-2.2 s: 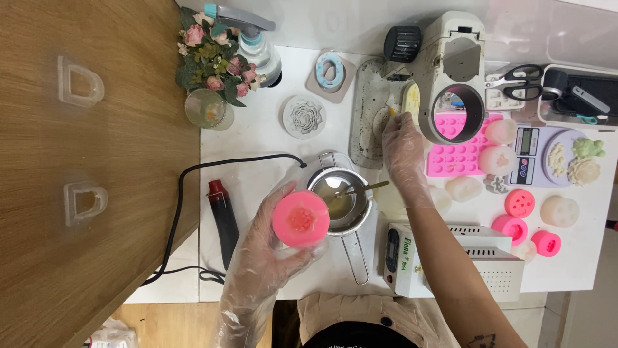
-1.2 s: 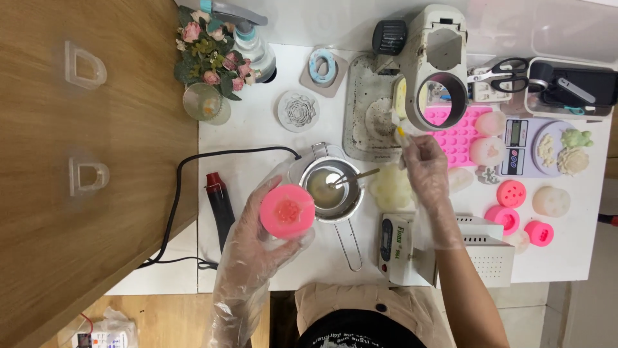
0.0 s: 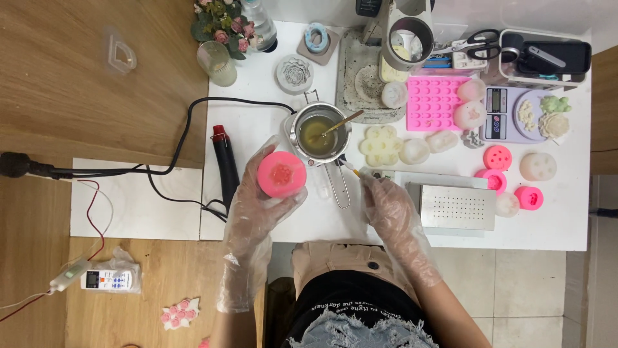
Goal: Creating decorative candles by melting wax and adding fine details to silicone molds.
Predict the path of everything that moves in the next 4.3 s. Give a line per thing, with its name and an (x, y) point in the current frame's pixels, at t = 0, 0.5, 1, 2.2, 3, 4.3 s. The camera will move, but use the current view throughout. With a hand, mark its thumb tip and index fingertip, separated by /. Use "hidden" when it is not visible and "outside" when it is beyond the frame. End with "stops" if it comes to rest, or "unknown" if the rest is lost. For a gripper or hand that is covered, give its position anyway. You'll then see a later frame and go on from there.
round pink silicone mold filled with wax: (282, 175) (301, 161) (299, 151) (315, 149) stops
yellow-handled palette knife: (358, 174) (346, 175) (348, 173) (352, 164) (350, 166) (363, 162)
left hand: (303, 197)/(276, 146) (320, 184)/(292, 133) (319, 176)/(296, 123) (338, 170)/(309, 117) (339, 172)/(312, 117) (335, 164)/(306, 123)
right hand: (366, 189)/(362, 174) (359, 188)/(353, 170) (358, 177)/(347, 177) (363, 166)/(347, 169) (361, 169)/(345, 169) (374, 177)/(368, 154)

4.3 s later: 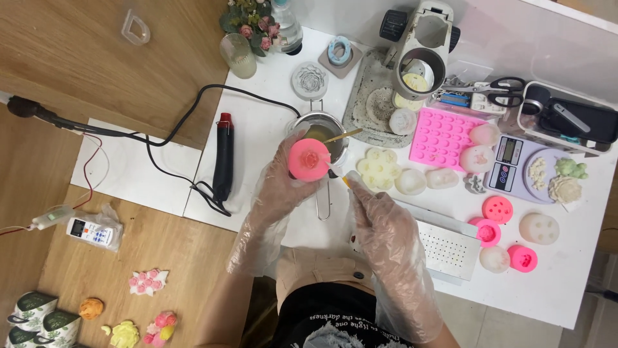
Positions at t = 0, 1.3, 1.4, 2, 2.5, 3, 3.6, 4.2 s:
round pink silicone mold filled with wax: (309, 159) (307, 158) (306, 152) (305, 152) (303, 153) (297, 152) (301, 161) (351, 174)
yellow-handled palette knife: (347, 182) (350, 176) (347, 172) (340, 163) (333, 165) (346, 163) (348, 178) (445, 217)
left hand: (323, 178)/(304, 133) (320, 183)/(313, 131) (320, 177)/(310, 126) (318, 174)/(309, 130) (316, 174)/(308, 132) (307, 174)/(300, 131) (312, 184)/(305, 134) (364, 205)/(348, 134)
right hand: (355, 200)/(352, 175) (358, 191)/(355, 171) (356, 189)/(353, 168) (350, 176)/(349, 162) (343, 177)/(340, 161) (353, 168)/(356, 167) (359, 190)/(360, 184) (448, 234)/(459, 221)

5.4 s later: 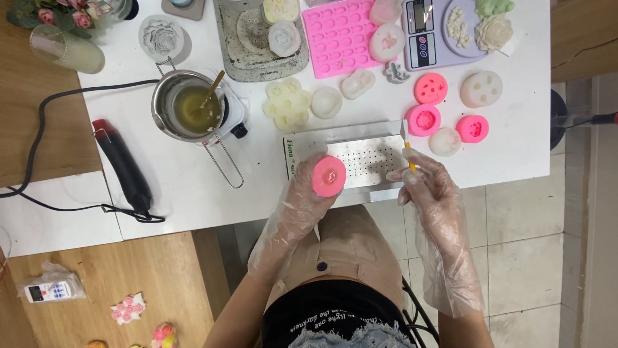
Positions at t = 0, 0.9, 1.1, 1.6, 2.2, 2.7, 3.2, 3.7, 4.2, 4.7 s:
round pink silicone mold filled with wax: (328, 176) (330, 158) (328, 158) (325, 158) (328, 147) (333, 147) (327, 151) stops
yellow-handled palette knife: (409, 157) (407, 166) (399, 172) (399, 169) (386, 175) (393, 164) (376, 177) (371, 184) stops
left hand: (339, 188)/(323, 154) (343, 185)/(325, 130) (342, 182)/(325, 131) (338, 184)/(324, 136) (341, 175)/(326, 126) (343, 185)/(319, 129) (349, 223)/(307, 182) (355, 223)/(311, 185) stops
right hand: (407, 172)/(405, 156) (405, 178)/(405, 166) (399, 185)/(400, 171) (398, 177)/(403, 167) (391, 186)/(394, 175) (396, 176)/(398, 162) (389, 191)/(384, 174) (382, 196)/(378, 181) stops

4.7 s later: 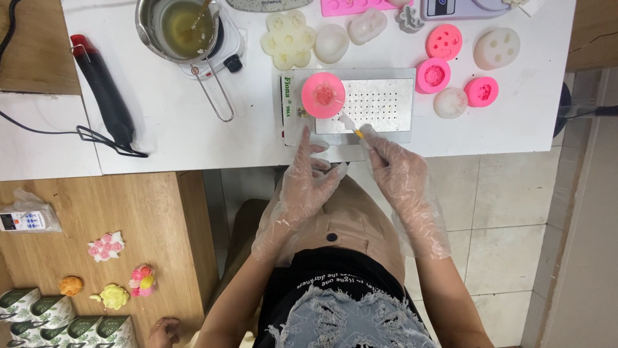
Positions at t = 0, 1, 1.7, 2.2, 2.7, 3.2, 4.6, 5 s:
yellow-handled palette knife: (360, 134) (323, 145) (163, 36) (338, 84) (387, 101) (375, 119) (347, 136) (348, 136)
left hand: (343, 172)/(300, 126) (326, 166)/(306, 123) (187, 80)/(161, 52) (285, 149)/(257, 97) (337, 131)/(310, 67) (333, 131)/(301, 69) (333, 128)/(304, 70) (334, 128)/(310, 76)
right hand: (371, 148)/(367, 132) (331, 156)/(331, 145) (173, 47)/(175, 33) (343, 99)/(345, 80) (397, 111)/(398, 98) (381, 130)/(380, 113) (353, 153)/(353, 130) (352, 153)/(353, 130)

